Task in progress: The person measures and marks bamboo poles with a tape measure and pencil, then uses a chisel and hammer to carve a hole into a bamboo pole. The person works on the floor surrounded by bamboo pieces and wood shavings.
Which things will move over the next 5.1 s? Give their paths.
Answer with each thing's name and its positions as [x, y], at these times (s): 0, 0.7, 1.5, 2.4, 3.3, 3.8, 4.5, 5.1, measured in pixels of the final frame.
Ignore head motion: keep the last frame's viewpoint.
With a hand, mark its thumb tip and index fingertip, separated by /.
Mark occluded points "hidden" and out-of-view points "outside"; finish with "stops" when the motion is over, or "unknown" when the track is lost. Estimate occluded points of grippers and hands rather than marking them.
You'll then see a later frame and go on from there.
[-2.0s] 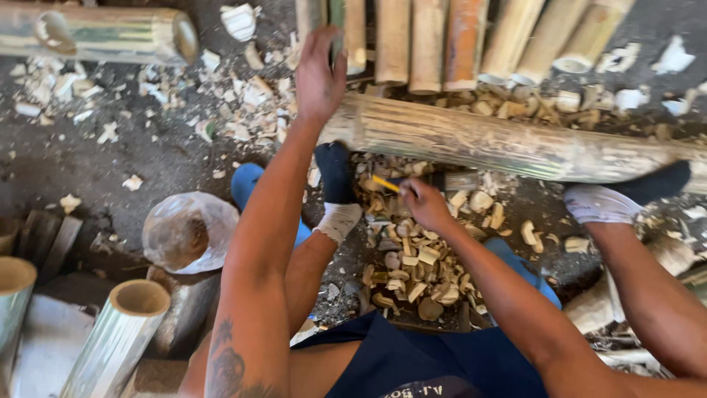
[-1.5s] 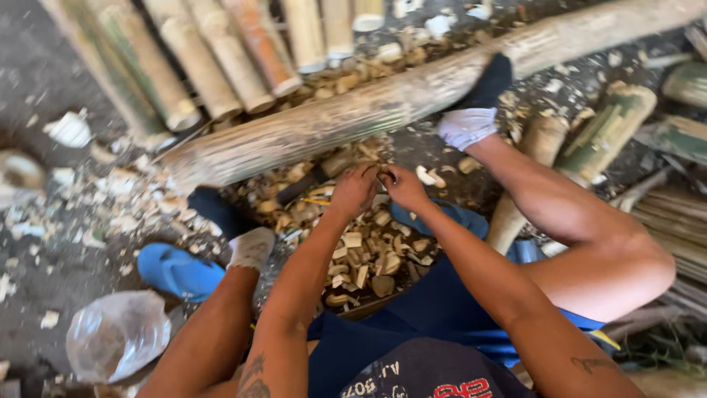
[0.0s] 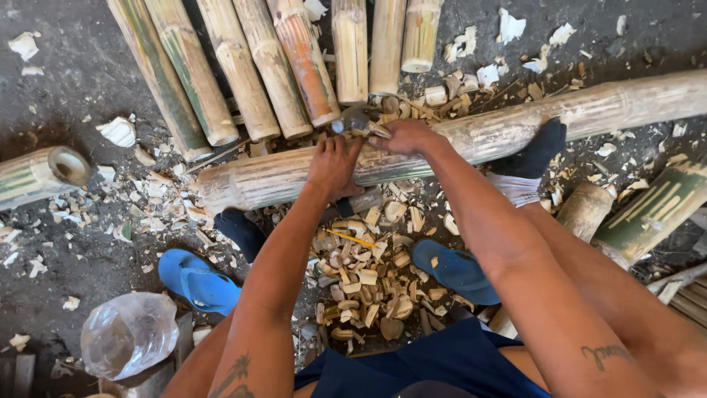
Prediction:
claw hammer with wooden handle: [362, 125] [372, 133] [415, 144] [428, 138] [319, 158] [255, 172] [196, 198] [273, 200]
chisel with wooden handle: [356, 203] [368, 207] [383, 210] [300, 160] [310, 160] [306, 148] [304, 155] [308, 164]
long bamboo pole: [464, 139] [462, 151] [477, 153] stops
left hand: [360, 193]/[358, 135] [374, 200]/[374, 162] [380, 217]/[367, 190] [313, 142]/[305, 135] [338, 141]/[324, 133] [331, 136]/[322, 130] [326, 136]/[316, 128] [329, 141]/[312, 133]
right hand: [371, 142]/[386, 143] [372, 152]/[384, 144] [400, 143]/[399, 131] [412, 137]/[411, 122] [361, 172]/[373, 154] [306, 181]/[307, 155] [240, 205]/[234, 177] [318, 201]/[316, 181]

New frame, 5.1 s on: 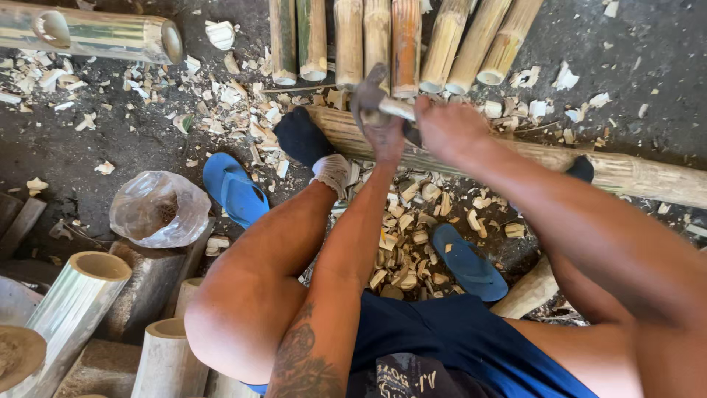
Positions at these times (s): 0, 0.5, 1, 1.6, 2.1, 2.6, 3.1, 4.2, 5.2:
claw hammer with wooden handle: [393, 107] [340, 39] [479, 158] [481, 170] [480, 168] [580, 148] outside outside [591, 174]
chisel with wooden handle: [381, 122] [371, 112] [378, 113] [494, 84] [493, 96] [504, 121] [517, 136] stops
left hand: [400, 112]/[387, 102] [380, 113]/[387, 102] [386, 94]/[389, 98] [515, 95]/[500, 60] [514, 107]/[506, 79] [500, 145]/[513, 104] [505, 158]/[523, 120] [500, 159]/[514, 125] [497, 159]/[515, 127]
right hand: [426, 122]/[426, 109] [406, 76]/[400, 31] [469, 166]/[473, 170] [468, 177]/[466, 182] [469, 175]/[467, 180] [552, 165]/[556, 163] [685, 198]/[682, 186] [706, 201]/[688, 192] [583, 196]/[591, 190]

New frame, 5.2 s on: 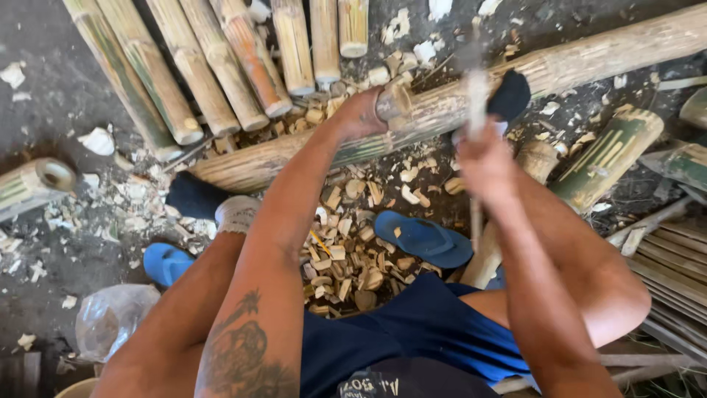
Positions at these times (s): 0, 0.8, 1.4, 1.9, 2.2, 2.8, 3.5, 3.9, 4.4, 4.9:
claw hammer with wooden handle: [476, 111] [418, 145] [401, 155] [400, 155] [383, 122] [243, 118] [134, 93] [222, 124] [242, 134] [244, 124]
chisel with wooden handle: [392, 105] [362, 152] [256, 102] [254, 116] [286, 93] [262, 127] [260, 118] [267, 124] [275, 131] [267, 131]
left hand: [387, 135]/[392, 93] [369, 169]/[379, 138] [265, 92]/[246, 78] [266, 101]/[253, 98] [305, 92]/[289, 80] [280, 113]/[271, 107] [281, 111]/[270, 103] [281, 109]/[274, 103] [286, 110]/[273, 103] [284, 114]/[279, 110]
right hand: [478, 137]/[485, 126] [412, 172]/[414, 167] [392, 179]/[401, 173] [390, 179]/[398, 173] [378, 147]/[391, 148] [292, 130]/[277, 108] [210, 120]/[186, 86] [265, 128]/[257, 108] [274, 141]/[275, 120] [279, 128]/[272, 108]

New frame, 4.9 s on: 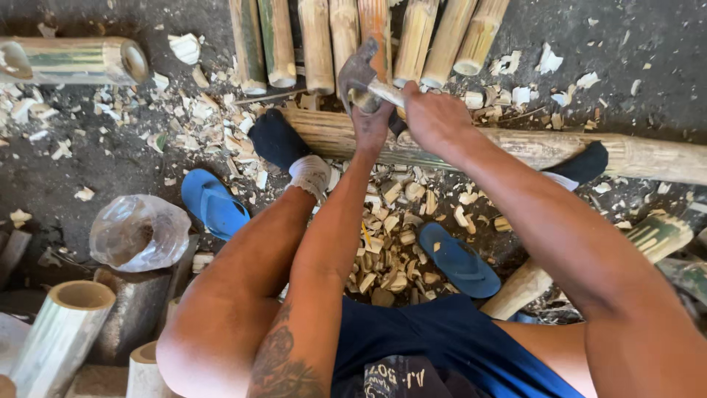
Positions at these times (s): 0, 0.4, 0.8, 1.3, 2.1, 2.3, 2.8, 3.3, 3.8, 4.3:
claw hammer with wooden handle: [382, 91] [476, 161] [480, 162] [477, 163] [645, 117] [548, 123] [639, 112] [573, 122] [463, 164] [467, 162]
chisel with wooden handle: [369, 105] [420, 63] [471, 79] [452, 76] [466, 82] [485, 94] [487, 92] [475, 100] [430, 88] [356, 108]
left hand: [394, 97]/[390, 91] [437, 70]/[431, 60] [488, 86]/[469, 65] [474, 81]/[461, 54] [482, 100]/[476, 66] [490, 116]/[492, 82] [486, 117]/[489, 83] [470, 124]/[471, 99] [444, 85]/[426, 60] [377, 95]/[362, 84]
right hand: [417, 108]/[416, 87] [468, 177]/[472, 171] [462, 181]/[466, 177] [460, 181]/[465, 178] [606, 129]/[615, 117] [538, 133]/[550, 113] [560, 127]/[571, 112] [537, 133]/[559, 108] [463, 189]/[473, 178] [461, 188]/[472, 179]

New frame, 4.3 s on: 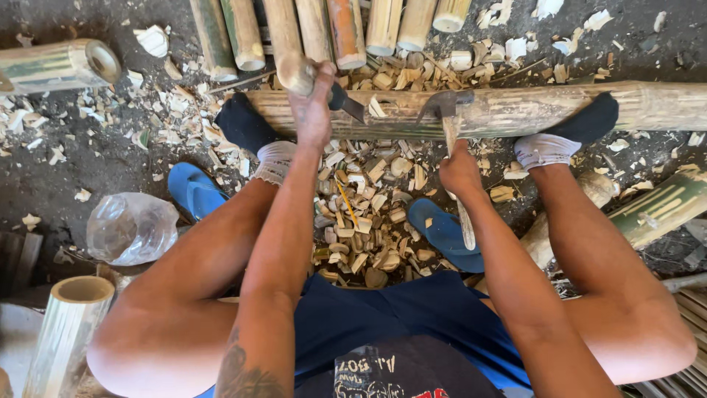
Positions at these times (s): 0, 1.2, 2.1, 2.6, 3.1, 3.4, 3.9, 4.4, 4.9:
claw hammer with wooden handle: [451, 133] [450, 83] [288, 66] [302, 35] [317, 7] [355, 91] [458, 128] [457, 132] [480, 80]
chisel with wooden handle: [315, 86] [333, 86] [336, 88] [333, 93] [342, 90] [342, 96] [340, 83] [372, 17] [381, 20]
left hand: [333, 70]/[318, 59] [354, 80]/[344, 73] [360, 83]/[346, 76] [357, 83]/[347, 77] [363, 84]/[350, 75] [364, 90]/[355, 79] [372, 106]/[366, 85] [394, 13]/outside [403, 20]/outside
right hand: [446, 161]/[458, 150] [450, 116]/[451, 110] [346, 89]/[341, 66] [343, 89]/[334, 69] [314, 54]/[296, 8] [397, 129]/[398, 103] [446, 155]/[449, 149] [440, 157]/[446, 153] [468, 111]/[473, 111]

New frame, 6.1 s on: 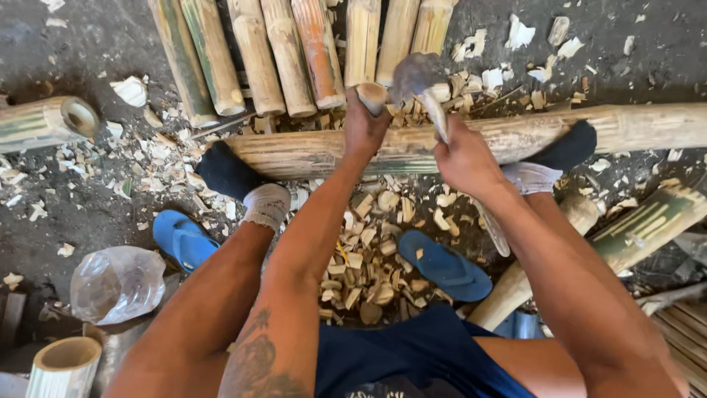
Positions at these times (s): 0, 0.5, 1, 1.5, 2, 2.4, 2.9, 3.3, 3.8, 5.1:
claw hammer with wooden handle: [434, 111] [471, 112] [546, 77] [407, 95] [414, 81] [408, 93] [410, 111] [447, 133] [486, 122] [399, 131]
chisel with wooden handle: [371, 99] [362, 63] [363, 69] [384, 99] [387, 91] [386, 94] [387, 103] [343, 84] [372, 92] [377, 132]
left hand: [388, 94]/[365, 72] [383, 64]/[366, 40] [384, 73]/[367, 52] [405, 97]/[382, 71] [405, 101]/[382, 73] [407, 97]/[393, 76] [405, 113]/[392, 86] [365, 82]/[332, 66] [393, 97]/[381, 76] [397, 127]/[385, 98]
right hand: [444, 135]/[448, 124] [472, 153]/[471, 147] [533, 98]/[524, 71] [449, 133]/[450, 110] [455, 131]/[455, 111] [448, 109]/[450, 84] [438, 142]/[445, 120] [455, 170]/[462, 156] [487, 161]/[490, 151] [423, 166]/[431, 146]

